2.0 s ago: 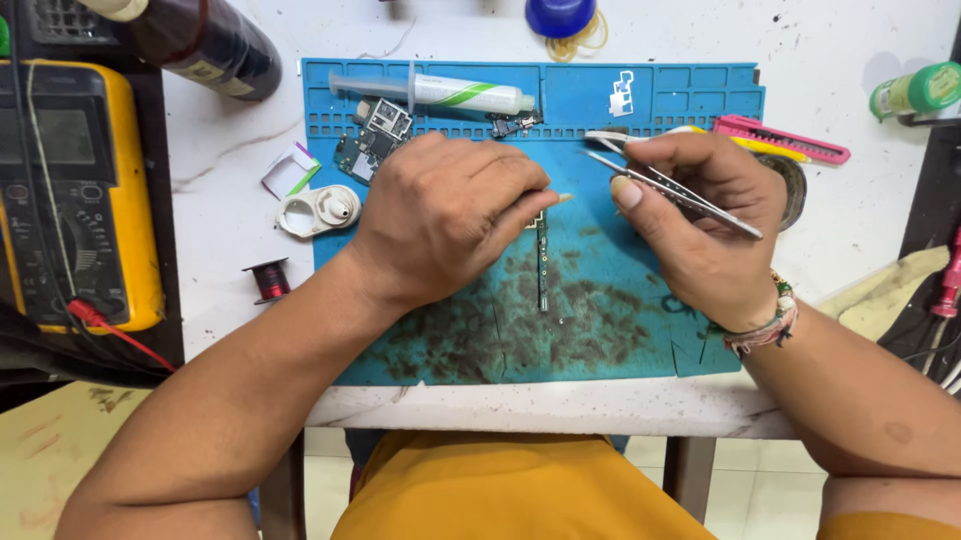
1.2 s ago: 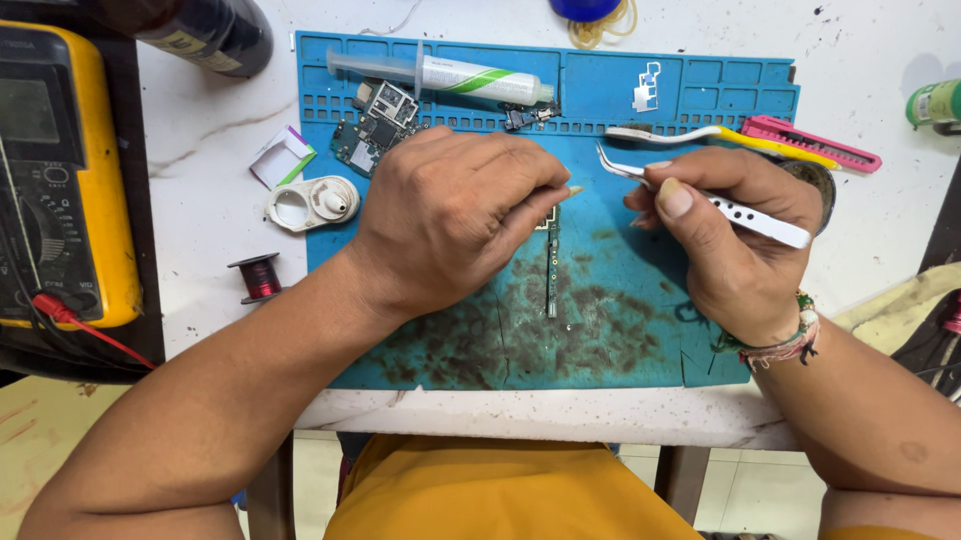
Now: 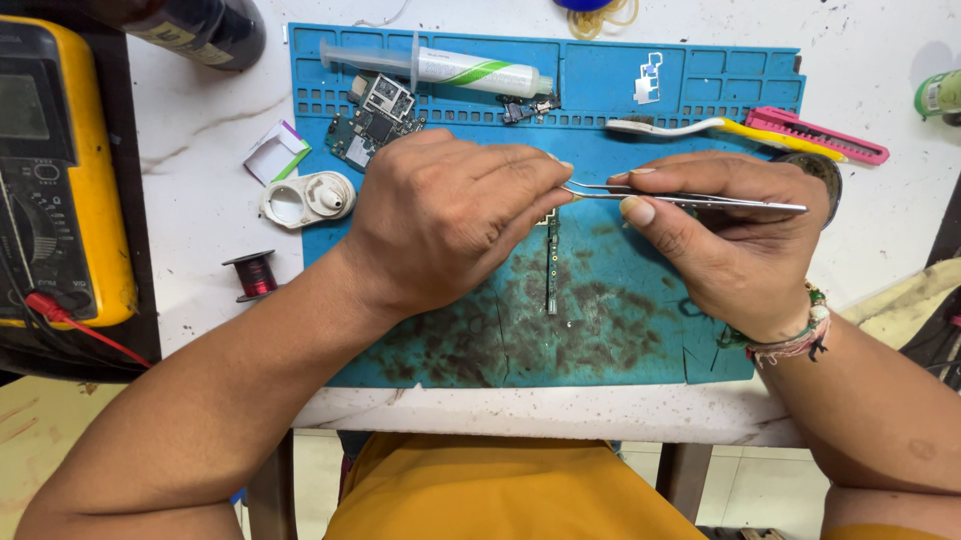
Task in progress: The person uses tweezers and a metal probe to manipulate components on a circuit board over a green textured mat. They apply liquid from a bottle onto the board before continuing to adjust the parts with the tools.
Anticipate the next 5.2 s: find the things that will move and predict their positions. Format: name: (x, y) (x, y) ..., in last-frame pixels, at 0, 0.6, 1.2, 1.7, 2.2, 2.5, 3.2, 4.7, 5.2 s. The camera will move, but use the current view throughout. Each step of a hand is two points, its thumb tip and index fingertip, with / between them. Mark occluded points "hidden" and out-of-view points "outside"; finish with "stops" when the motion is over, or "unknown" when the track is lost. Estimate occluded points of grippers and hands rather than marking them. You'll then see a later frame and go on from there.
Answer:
curved metal tweezers: (686, 198) (692, 199) (687, 189) (656, 221) (650, 224) (652, 221) (655, 217) (658, 227) (652, 228)
green circuit board with a long narrow arm: (550, 219) (550, 219) (535, 215) (530, 220) (530, 220) (531, 221) (531, 221) (528, 206) (533, 212)
left hand: (569, 202)/(561, 176) (572, 210)/(545, 199) (557, 268)/(541, 162) (544, 269)/(544, 186) (538, 273)/(545, 185) (537, 274)/(544, 186) (539, 275)/(546, 186) (511, 255)/(547, 140) (513, 256)/(530, 180)
right hand: (636, 204)/(643, 188) (637, 203)/(640, 189) (639, 199)/(643, 186) (610, 220)/(614, 204) (607, 217)/(607, 205) (604, 214)/(608, 202) (607, 214)/(611, 201) (603, 223)/(608, 211) (600, 227)/(602, 213)

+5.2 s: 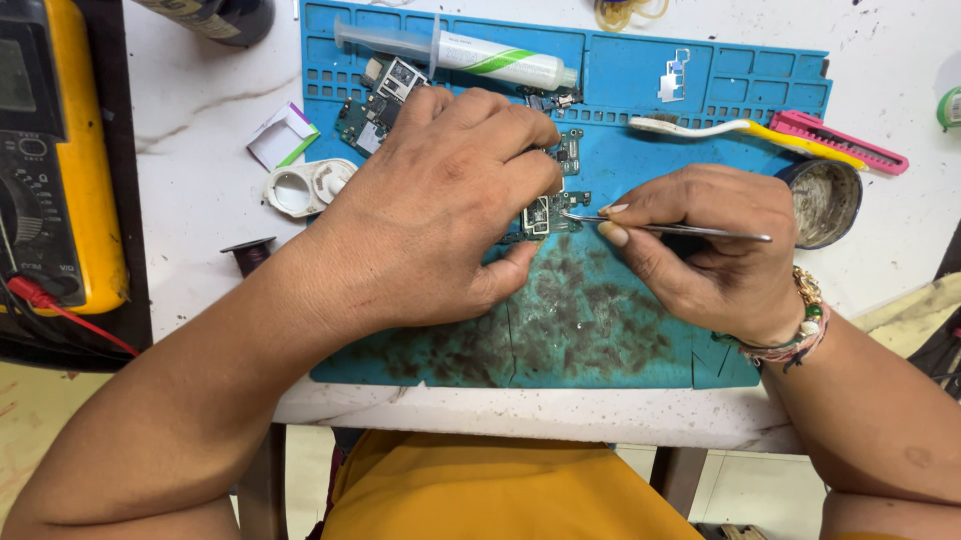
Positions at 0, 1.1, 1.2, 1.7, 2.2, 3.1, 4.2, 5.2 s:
curved metal tweezers: (670, 229) (673, 227) (692, 202) (670, 180) (677, 188) (689, 180) (672, 221) (676, 219)
green circuit board with a long narrow arm: (545, 208) (543, 208) (541, 207) (530, 192) (530, 192) (530, 192) (530, 192) (544, 194)
dark brown bottle with a cream cap: (207, 13) (207, 13) (207, 13) (183, 14) (164, 15) (396, 108) (151, 17) (176, 39)
left hand: (525, 254)/(547, 176) (530, 252)/(532, 190) (526, 251)/(540, 179) (228, 36)/(104, 37) (245, 36)/outside (370, 161)/(427, 118) (207, 103)/(66, 5) (533, 245)/(553, 144)
right hand: (616, 227)/(619, 212) (624, 222)/(630, 213) (631, 199)/(641, 192) (613, 184)/(624, 177) (616, 194)/(625, 187) (625, 188)/(636, 180) (614, 224)/(621, 218) (616, 219)/(621, 213)

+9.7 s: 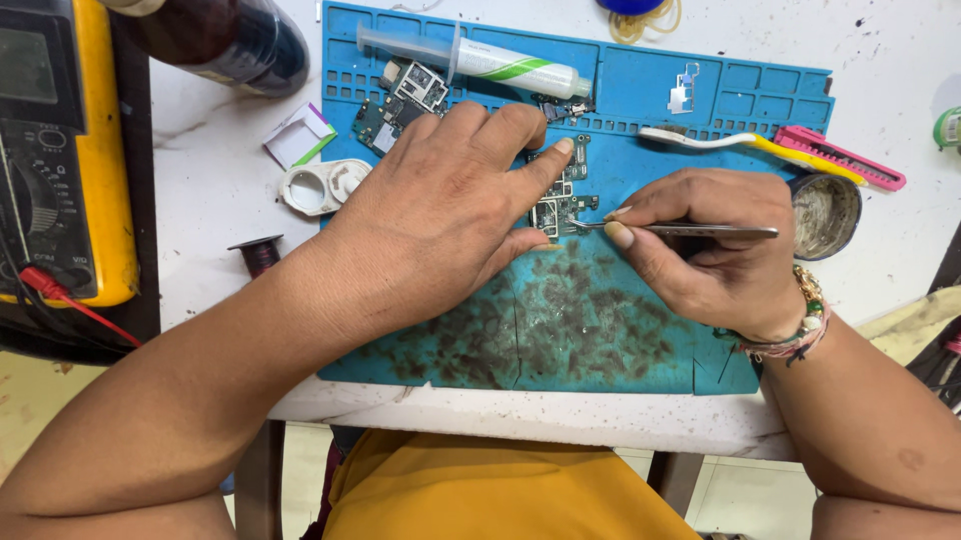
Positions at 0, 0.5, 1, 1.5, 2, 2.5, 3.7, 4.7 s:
curved metal tweezers: (677, 229) (679, 229) (677, 233) (694, 222) (698, 231) (697, 203) (679, 238) (668, 241)
green circuit board with a long narrow arm: (556, 202) (553, 202) (555, 202) (556, 205) (550, 201) (571, 215) (571, 215) (559, 215)
left hand: (542, 249)/(565, 146) (539, 249)/(562, 148) (539, 251)/(562, 150) (542, 257)/(557, 150) (563, 270)/(580, 214) (570, 198)/(531, 190) (566, 229)/(531, 222) (548, 257)/(525, 218)
right hand: (622, 230)/(634, 225) (625, 226)/(634, 220) (624, 230)/(632, 222) (634, 216)/(647, 214) (637, 232)/(645, 223) (641, 190)/(658, 180) (619, 236)/(628, 224) (614, 229)/(627, 221)

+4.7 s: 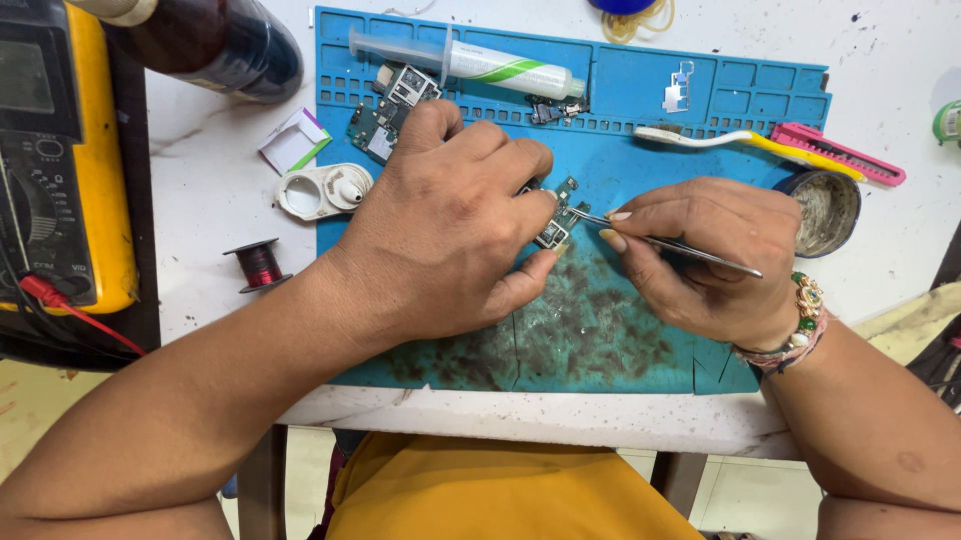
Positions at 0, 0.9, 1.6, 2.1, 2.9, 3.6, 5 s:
curved metal tweezers: (668, 245) (669, 241) (656, 249) (656, 252) (653, 251) (721, 225) (686, 217)
left hand: (546, 261)/(522, 223) (545, 260)/(525, 221) (547, 258)/(535, 211) (550, 262)/(525, 211) (550, 263)/(522, 213) (547, 201)/(545, 197) (573, 224)/(561, 198)
right hand: (614, 232)/(626, 225) (621, 227)/(631, 219) (607, 239)/(616, 229) (608, 241)/(615, 231) (606, 242)/(613, 233) (651, 206)/(662, 199) (626, 224)/(630, 199)

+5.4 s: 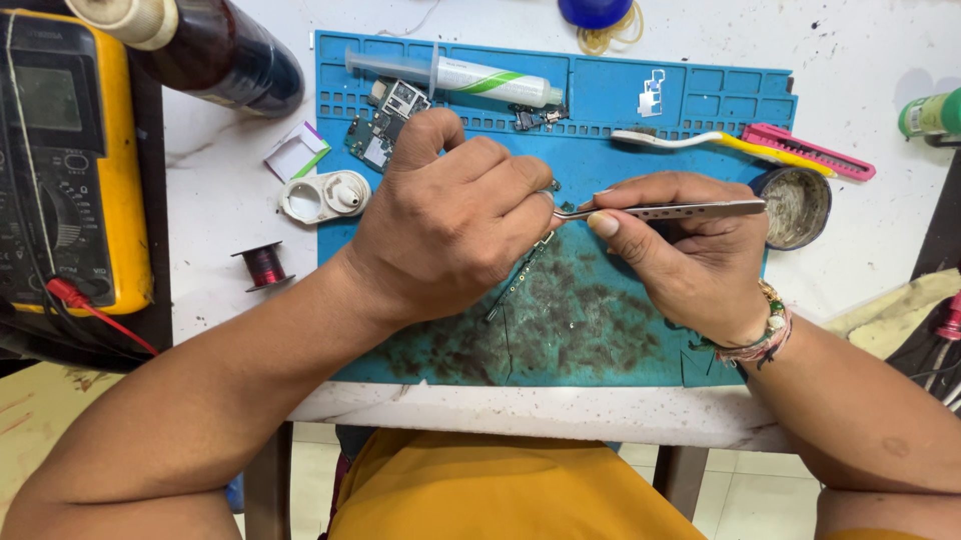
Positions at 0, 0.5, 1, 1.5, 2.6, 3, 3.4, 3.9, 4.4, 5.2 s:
curved metal tweezers: (662, 212) (678, 204) (639, 233) (637, 240) (637, 240) (641, 229) stops
left hand: (541, 212)/(524, 209) (544, 242)/(531, 193) (523, 245)/(516, 211) (525, 246)/(511, 216) (524, 246)/(511, 216) (526, 246)/(509, 216) (526, 246)/(509, 219) stops
right hand: (604, 220)/(604, 202) (615, 202)/(623, 193) (583, 232)/(592, 218) (584, 235)/(589, 222) (588, 233)/(591, 223) (593, 222)/(596, 210) (593, 222)/(596, 213) (591, 217)/(596, 205) (593, 216)/(599, 204) (592, 227)/(597, 218)

